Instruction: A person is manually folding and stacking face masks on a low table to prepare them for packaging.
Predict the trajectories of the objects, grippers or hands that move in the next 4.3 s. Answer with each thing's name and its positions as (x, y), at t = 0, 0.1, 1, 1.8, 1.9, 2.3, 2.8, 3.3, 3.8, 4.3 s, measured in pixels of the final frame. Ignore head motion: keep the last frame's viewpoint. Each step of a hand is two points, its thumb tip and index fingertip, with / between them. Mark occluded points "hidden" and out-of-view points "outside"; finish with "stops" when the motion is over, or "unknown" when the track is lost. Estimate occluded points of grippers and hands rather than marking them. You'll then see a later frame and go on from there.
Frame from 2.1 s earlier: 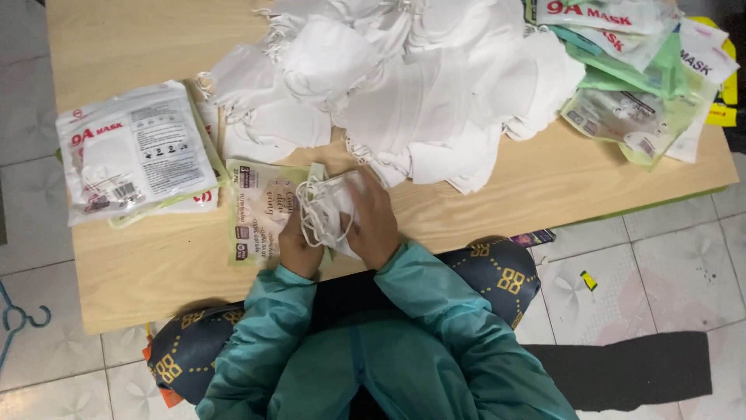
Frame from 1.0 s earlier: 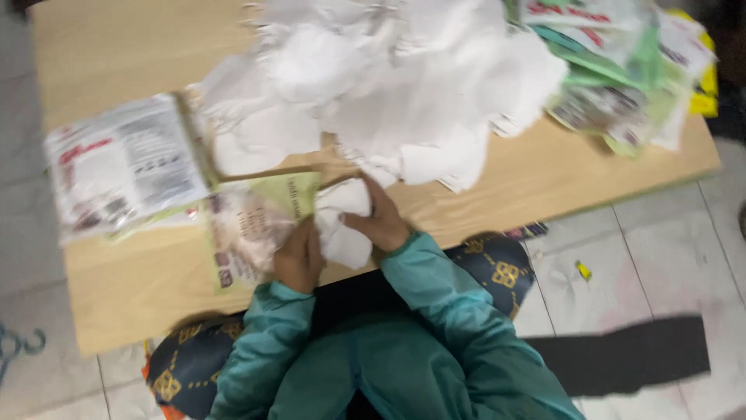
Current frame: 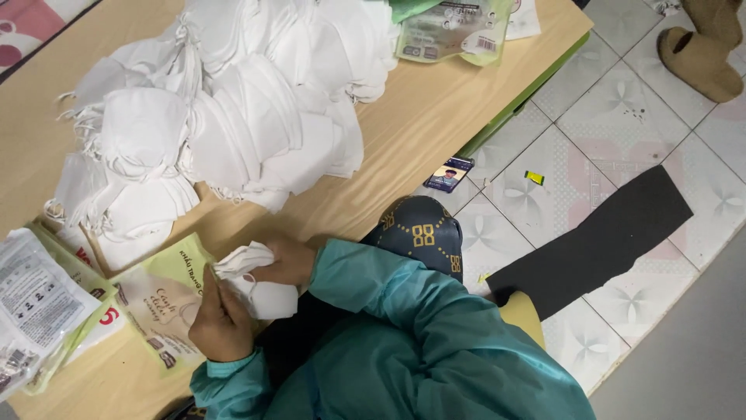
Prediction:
bundle of white face masks: (256, 280) (256, 280) (242, 264) (259, 240) (261, 231) hidden hidden hidden hidden hidden
light green mask pouch: (166, 301) (163, 301) (169, 270) (188, 246) (195, 251) (177, 268) (176, 266) (164, 302) (27, 390) outside
left hand: (223, 286)/(205, 267) (226, 287)/(212, 267) (233, 272)/(224, 253) (256, 274)/(232, 256) (269, 276)/(256, 256) (263, 260)/(207, 250) (258, 271)/(229, 244) (242, 288)/(191, 273) (112, 362)/(92, 359) outside
right hand: (253, 279)/(237, 255) (250, 281)/(235, 257) (252, 277)/(247, 273) (253, 253)/(249, 250) (256, 253)/(249, 248) (258, 271)/(253, 268) (263, 265)/(243, 255) (273, 257)/(260, 249) (270, 241)/(264, 237) (266, 253)/(256, 246)

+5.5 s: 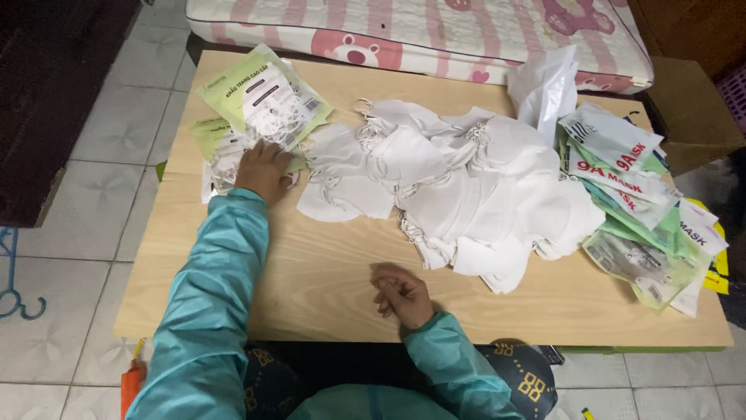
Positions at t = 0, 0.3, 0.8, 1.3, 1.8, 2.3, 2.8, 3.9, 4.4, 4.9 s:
stack of white face masks: hidden hidden hidden (371, 288) (354, 282) (341, 276) (358, 282) (357, 285) (361, 284) (368, 295)
white folded face mask: hidden hidden hidden hidden hidden (382, 279) (361, 280) hidden hidden hidden
left hand: (293, 180)/(290, 155) (327, 208)/(329, 182) (356, 267)/(356, 244) (357, 275)/(345, 249) (337, 269)/(329, 244) (317, 250)/(337, 250) (338, 269)/(332, 248) (335, 263)/(338, 264) (329, 258)/(334, 259) (347, 276)/(347, 258)
right hand: (380, 283)/(376, 275) (383, 275)/(380, 264) (434, 223)/(459, 201) (398, 293)/(400, 283) (428, 232)/(454, 214) (413, 275)/(417, 265) (430, 228)/(464, 213) (384, 267)/(382, 263) (399, 265)/(399, 260) (442, 226)/(481, 211)

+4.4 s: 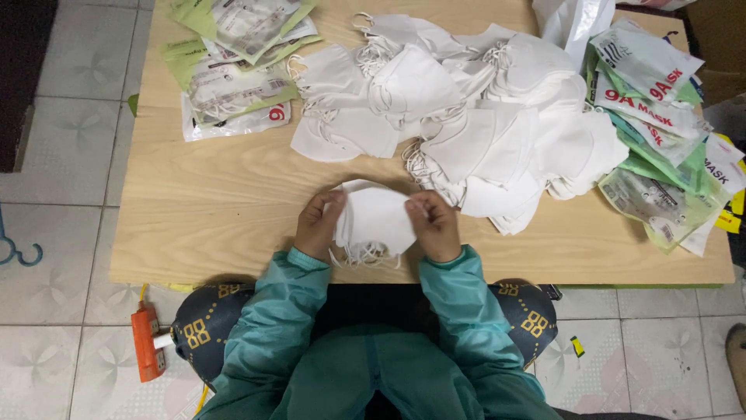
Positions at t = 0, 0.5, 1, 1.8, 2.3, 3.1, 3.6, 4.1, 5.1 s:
white folded face mask: hidden hidden (454, 161) (380, 219) hidden hidden hidden hidden hidden
white folded face mask: hidden hidden hidden hidden (422, 188) (384, 222) hidden hidden hidden
white folded face mask: hidden hidden hidden hidden hidden (492, 158) (384, 224) (386, 226) hidden
left hand: (336, 195)/(341, 197) (355, 214)/(355, 195) (358, 217)/(364, 207) (357, 211)/(348, 184) (345, 195)/(356, 195) (358, 213)/(359, 199) (351, 205)/(356, 198) (365, 209)/(352, 184) (356, 201)/(362, 201)
right hand: (411, 202)/(412, 197) (459, 159)/(504, 141) (474, 179)/(473, 177) (475, 140)/(524, 121) (459, 183)/(463, 174) (487, 178)/(507, 169) (394, 232)/(403, 203) (490, 172)/(535, 156) (410, 225)/(415, 204)

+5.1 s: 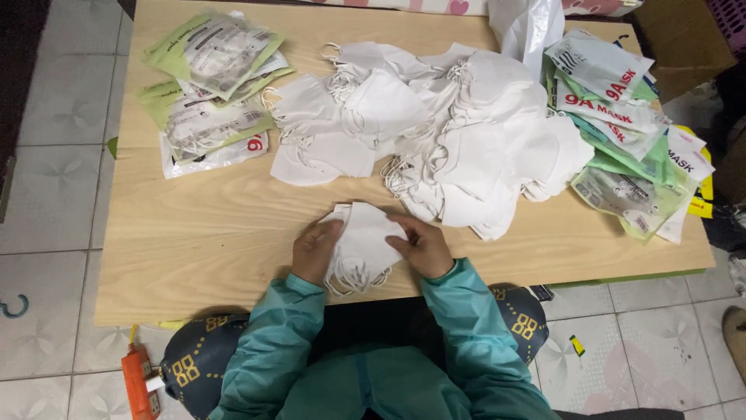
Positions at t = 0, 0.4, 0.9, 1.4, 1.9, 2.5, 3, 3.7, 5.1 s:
white folded face mask: hidden hidden hidden hidden (477, 152) (476, 152) (443, 165) (370, 245) hidden
left hand: (334, 222)/(340, 222) (350, 238)/(346, 224) (349, 239)/(346, 225) (348, 239)/(347, 226) (350, 239)/(349, 227) (349, 239)/(348, 227) (348, 239)/(347, 227) (345, 231)/(342, 225) (340, 228)/(340, 229)
right hand: (389, 240)/(391, 219) (476, 168)/(503, 151) (479, 170)/(502, 154) (481, 170)/(499, 157) (483, 171)/(502, 155) (482, 171)/(504, 156) (463, 178)/(469, 172) (461, 172)/(486, 157) (387, 243)/(382, 240)

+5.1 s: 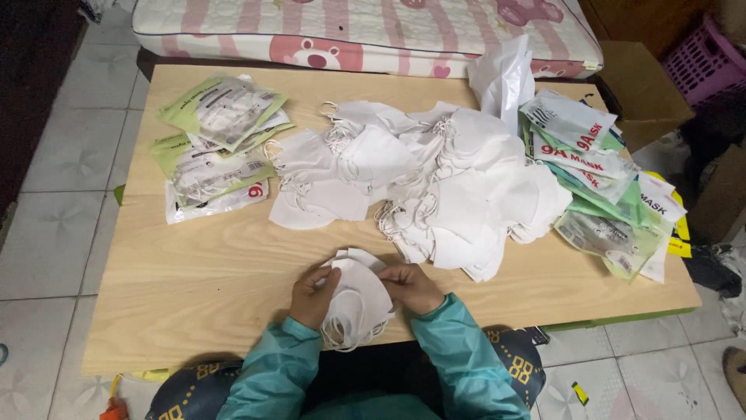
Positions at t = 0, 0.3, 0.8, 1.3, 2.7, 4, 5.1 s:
stack of white face masks: (356, 297) (359, 297) (360, 292) (364, 293) (326, 297) (342, 286) (364, 283)
left hand: (335, 267)/(334, 268) (336, 267)/(335, 267) (344, 273)/(339, 268) (341, 276)/(337, 270) (300, 275)/(303, 261) (339, 323)/(332, 279) (371, 303)/(363, 273)
right hand: (380, 281)/(375, 278) (382, 273)/(385, 259) (376, 261)/(379, 257) (484, 190)/(488, 188) (350, 300)/(351, 274) (353, 323)/(360, 269) (369, 297)/(371, 269)

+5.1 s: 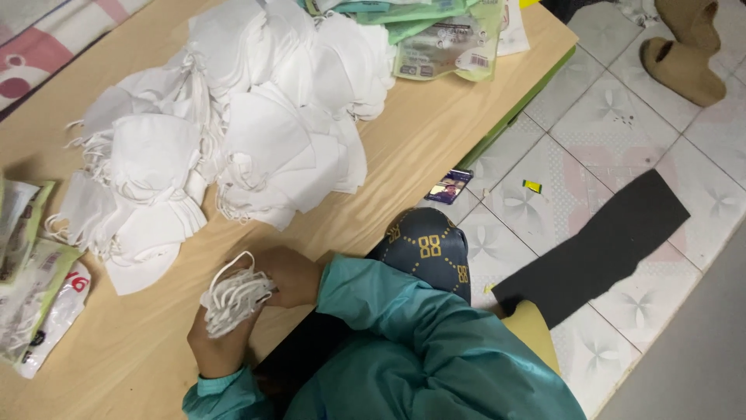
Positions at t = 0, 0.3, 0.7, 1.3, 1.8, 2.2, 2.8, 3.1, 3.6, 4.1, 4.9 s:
stack of white face masks: (237, 296) (215, 258) (182, 233) (162, 234) (166, 232) stops
left hand: (260, 305)/(232, 286) (235, 278)/(190, 247) (188, 230)/(169, 230) (121, 232)/(140, 223) (121, 230)/(144, 222) (125, 230)/(145, 220) (126, 229)/(151, 223) (125, 229)/(150, 223) (127, 227)/(149, 220) (127, 229)/(148, 217) (136, 228)/(154, 217)
right hand: (251, 305)/(232, 279) (241, 268)/(221, 232) (205, 233)/(193, 191) (196, 207)/(183, 185) (202, 204)/(192, 199) (195, 207)/(180, 185) (199, 201)/(183, 184) (202, 203)/(191, 192) (202, 205)/(189, 197) (189, 218)/(176, 183) (193, 211)/(175, 182)

